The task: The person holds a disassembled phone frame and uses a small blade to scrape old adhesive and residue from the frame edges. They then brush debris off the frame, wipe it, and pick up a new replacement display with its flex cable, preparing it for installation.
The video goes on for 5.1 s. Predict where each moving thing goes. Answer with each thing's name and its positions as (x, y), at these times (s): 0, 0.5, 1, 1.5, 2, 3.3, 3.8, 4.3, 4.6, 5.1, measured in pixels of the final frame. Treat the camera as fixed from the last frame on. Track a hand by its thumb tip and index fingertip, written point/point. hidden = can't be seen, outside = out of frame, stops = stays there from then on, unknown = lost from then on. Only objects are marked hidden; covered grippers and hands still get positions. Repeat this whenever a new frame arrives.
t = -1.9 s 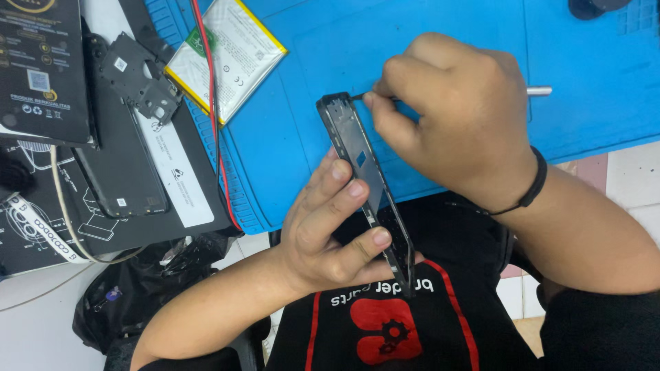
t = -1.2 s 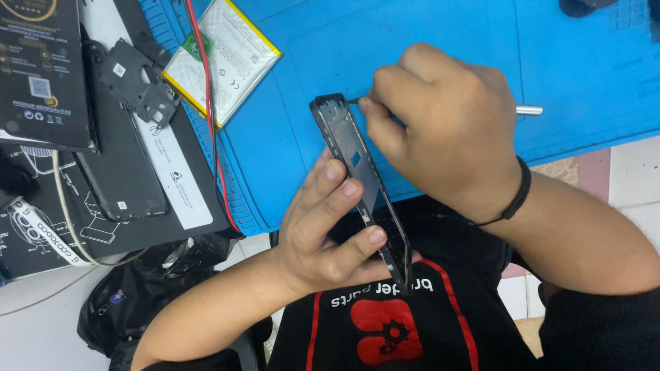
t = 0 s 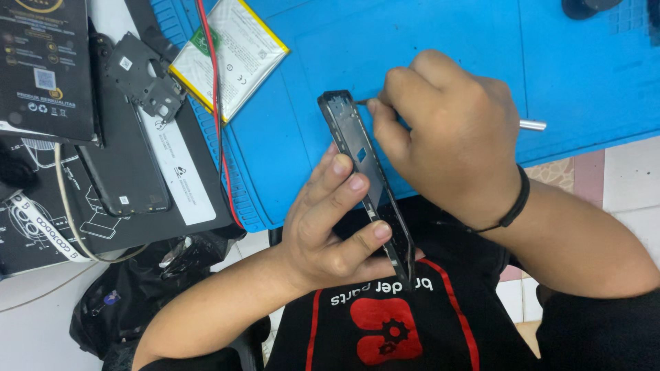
black and grey phone frame: (370, 181) (376, 183) (382, 180) (387, 200) (387, 202) (404, 180) (364, 127) (253, 22) (268, 37) (317, 45)
silver craft knife: (450, 114) (472, 146) (493, 207) (514, 263) (525, 268) (520, 55) (621, 77) (634, 72) (650, 102) (638, 102)
left hand: (419, 260)/(389, 229) (415, 263)/(398, 230) (420, 261)/(404, 225) (419, 281)/(411, 250) (419, 283)/(412, 254) (453, 273)/(438, 226) (417, 300)/(291, 91) (198, 103)/outside (200, 110)/outside (253, 96)/outside
right hand: (372, 99)/(395, 108) (391, 138)/(413, 145) (421, 200)/(443, 207) (439, 257)/(464, 266) (447, 276)/(466, 271) (417, 69)/(441, 61) (492, 59)/(517, 56) (525, 77)/(501, 61) (546, 104)/(513, 75) (504, 131)/(527, 53)

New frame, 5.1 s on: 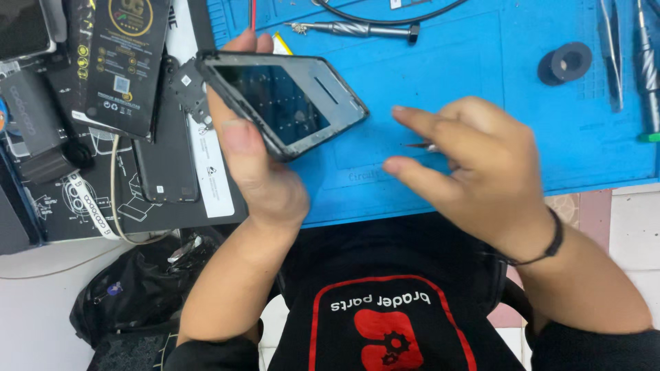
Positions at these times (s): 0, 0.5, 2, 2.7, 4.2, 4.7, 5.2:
black and grey phone frame: (285, 103) (314, 160) (313, 156) (290, 132) (306, 132) (305, 134) (307, 139)
silver craft knife: (464, 150) (433, 238) (385, 219) (366, 38) (382, 57) stops
left hand: (244, 125)/(252, 51) (292, 214)/(316, 95) (339, 173)/(292, 100) (312, 185)/(221, 47) (327, 168)/(268, 56) (332, 168)/(272, 58) (329, 163)/(293, 70)
right hand: (399, 160)/(405, 117) (356, 247)/(367, 224) (332, 249)/(334, 194) (321, 72)/(318, 57) (330, 76)/(342, 72) (327, 79)/(338, 75) (332, 81)/(340, 73)

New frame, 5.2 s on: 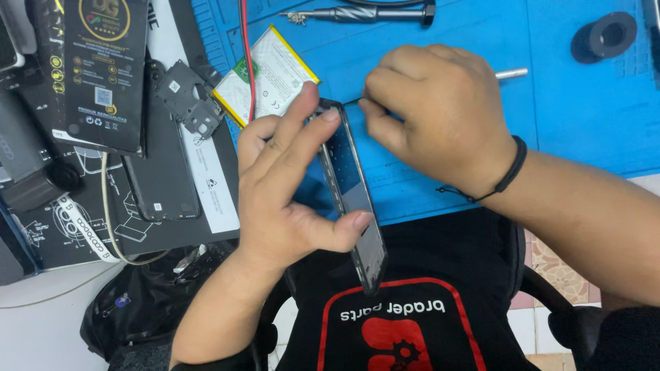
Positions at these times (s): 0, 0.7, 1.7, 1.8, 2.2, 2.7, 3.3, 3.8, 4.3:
black and grey phone frame: (351, 190) (366, 211) (428, 274) (411, 272) (310, 208) (297, 186) (283, 179) (270, 164) (273, 175)
silver craft knife: (435, 88) (561, 165) outside outside (502, 148) (454, 110) (421, 101) (413, 83) (419, 90)
left hand: (377, 214)/(331, 109) (362, 202)/(316, 115) (426, 257)/(401, 162) (433, 248)/(389, 161) (384, 226)/(309, 125) (374, 205)/(309, 108) (361, 193)/(296, 97) (346, 185)/(303, 98) (346, 198)/(302, 109)
right hand: (370, 112)/(382, 103) (490, 161)/(465, 148) outside outside/(486, 349) (432, 142)/(426, 106) (381, 119)/(409, 122) (357, 110)/(380, 111) (339, 97)/(360, 95) (349, 101)/(370, 98)

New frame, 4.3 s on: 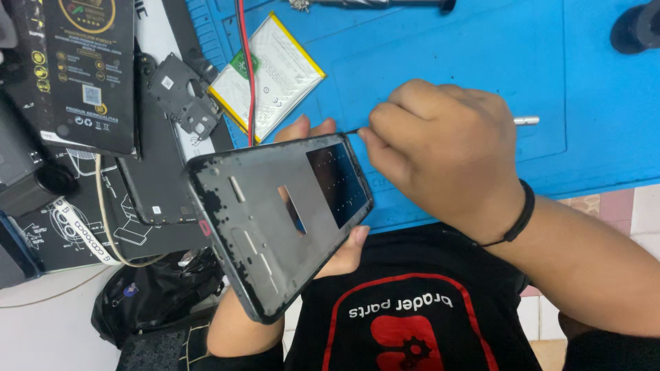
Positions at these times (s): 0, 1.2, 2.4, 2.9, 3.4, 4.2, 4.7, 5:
black and grey phone frame: (285, 214) (307, 238) (305, 234) (304, 234) (305, 241) stops
silver craft knife: (441, 126) (461, 157) (459, 155) (455, 161) (461, 177) (466, 175) (465, 169) (467, 168)
left hand: (361, 233)/(314, 147) (380, 247)/(323, 162) (382, 239)/(323, 157) (379, 242)/(314, 157) (379, 248)/(314, 165) (379, 253)/(316, 168) (385, 244)/(319, 155) (385, 247)/(320, 160)
right hand: (364, 135)/(388, 134) (375, 157)/(403, 159) (375, 152)/(398, 154) (375, 164)/(403, 172) (378, 179)/(409, 187) (382, 180)/(414, 184) (385, 166)/(416, 171) (389, 169)/(421, 175)

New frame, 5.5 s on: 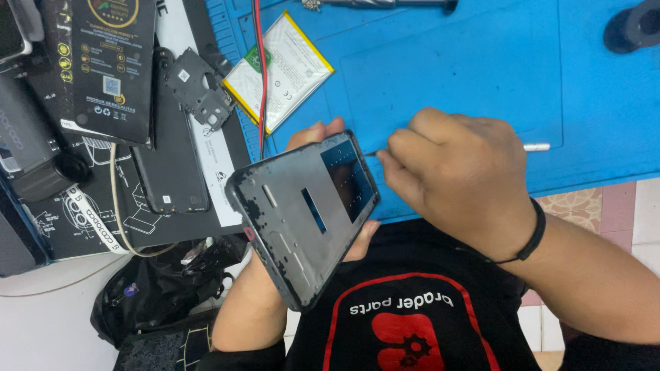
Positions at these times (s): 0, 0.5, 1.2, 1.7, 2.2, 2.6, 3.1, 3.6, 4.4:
black and grey phone frame: (305, 212) (306, 214) (304, 217) (305, 213) (304, 214) (298, 216) (290, 205) (302, 214) (323, 237)
silver craft knife: (456, 151) (457, 152) (452, 159) (454, 151) (452, 155) (466, 153) (445, 155) (453, 159) (467, 174)
left hand: (375, 225)/(315, 142) (377, 225)/(319, 134) (374, 231)/(318, 150) (373, 224)/(316, 140) (374, 227)/(318, 146) (373, 221)/(300, 135) (369, 207)/(289, 123) (365, 211)/(304, 131) (391, 222)/(326, 144)
right hand: (382, 160)/(409, 165) (384, 158)/(413, 163) (378, 167)/(405, 170) (382, 160)/(404, 161) (378, 164)/(403, 165) (396, 144)/(418, 149) (376, 159)/(398, 162) (381, 168)/(399, 165) (392, 178)/(414, 180)

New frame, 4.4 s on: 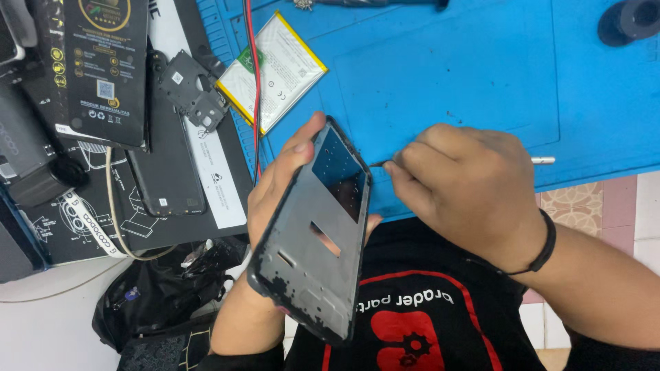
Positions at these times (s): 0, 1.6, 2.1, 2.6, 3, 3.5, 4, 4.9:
black and grey phone frame: (318, 229) hidden hidden hidden (316, 351) (356, 309) (366, 304) (380, 301)
silver craft knife: (462, 163) hidden hidden (472, 148) (545, 301) (461, 221) (458, 209) (473, 241)

